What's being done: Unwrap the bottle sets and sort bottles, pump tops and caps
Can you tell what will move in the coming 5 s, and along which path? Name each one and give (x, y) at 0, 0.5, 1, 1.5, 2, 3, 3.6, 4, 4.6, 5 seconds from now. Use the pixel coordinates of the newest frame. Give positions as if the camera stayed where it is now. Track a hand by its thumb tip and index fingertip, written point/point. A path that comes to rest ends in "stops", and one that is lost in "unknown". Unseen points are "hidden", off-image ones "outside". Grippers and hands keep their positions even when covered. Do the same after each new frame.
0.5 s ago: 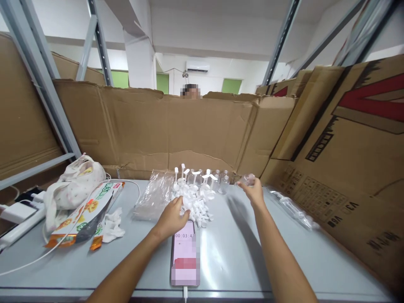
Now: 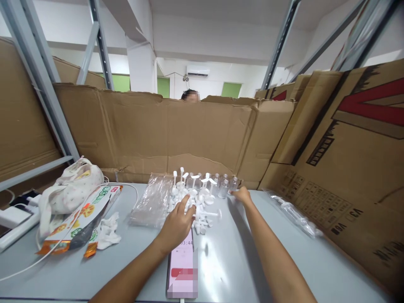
white pump top: (207, 214) (212, 213) (232, 190) (221, 191) stops
clear plastic bag: (295, 215) (295, 215) (295, 215) (295, 215) (295, 215) hidden (230, 197) (197, 197) (197, 201) (203, 199)
clear plastic syringe: (302, 220) (302, 220) (302, 220) (302, 220) (302, 220) hidden (223, 198) (190, 207) (194, 209) (198, 206)
left hand: (188, 217)/(194, 209) (200, 212)/(206, 213) (204, 221)/(214, 219) (189, 229)/(198, 227) (188, 234)/(198, 233) (190, 233)/(198, 234) (176, 211)/(186, 198) (174, 203)/(175, 193) (176, 207)/(176, 202) (179, 210)/(180, 210)

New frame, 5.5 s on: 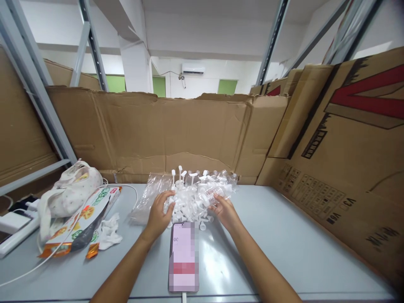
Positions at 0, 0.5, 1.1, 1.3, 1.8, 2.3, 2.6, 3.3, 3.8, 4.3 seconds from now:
clear plastic bag: (210, 192) (217, 188) (228, 185) (227, 184) (225, 185) (232, 182) (230, 173) (215, 164) (244, 175) (239, 178)
clear plastic syringe: (202, 200) (207, 196) (215, 192) (212, 193) (202, 193) (165, 191) (168, 193) (170, 194) (176, 185) (176, 188)
white nozzle piece: hidden hidden (222, 183) (222, 182) (227, 179) (239, 183) (238, 177) (204, 226) stops
left hand: (176, 203)/(178, 197) (185, 207)/(189, 209) (190, 190)/(190, 184) (192, 200)/(194, 191) (186, 195)/(187, 188) (154, 194)/(153, 189) (157, 197)/(156, 191) (158, 197)/(158, 192) (163, 195)/(160, 188) (164, 197)/(163, 190)
right hand: (215, 195)/(215, 192) (218, 194)/(219, 192) (222, 193)/(227, 190) (218, 194)/(223, 186) (218, 195)/(225, 181) (220, 190)/(231, 177) (215, 186)/(228, 170) (207, 181)/(217, 163) (233, 185)/(235, 178) (230, 190)/(233, 180)

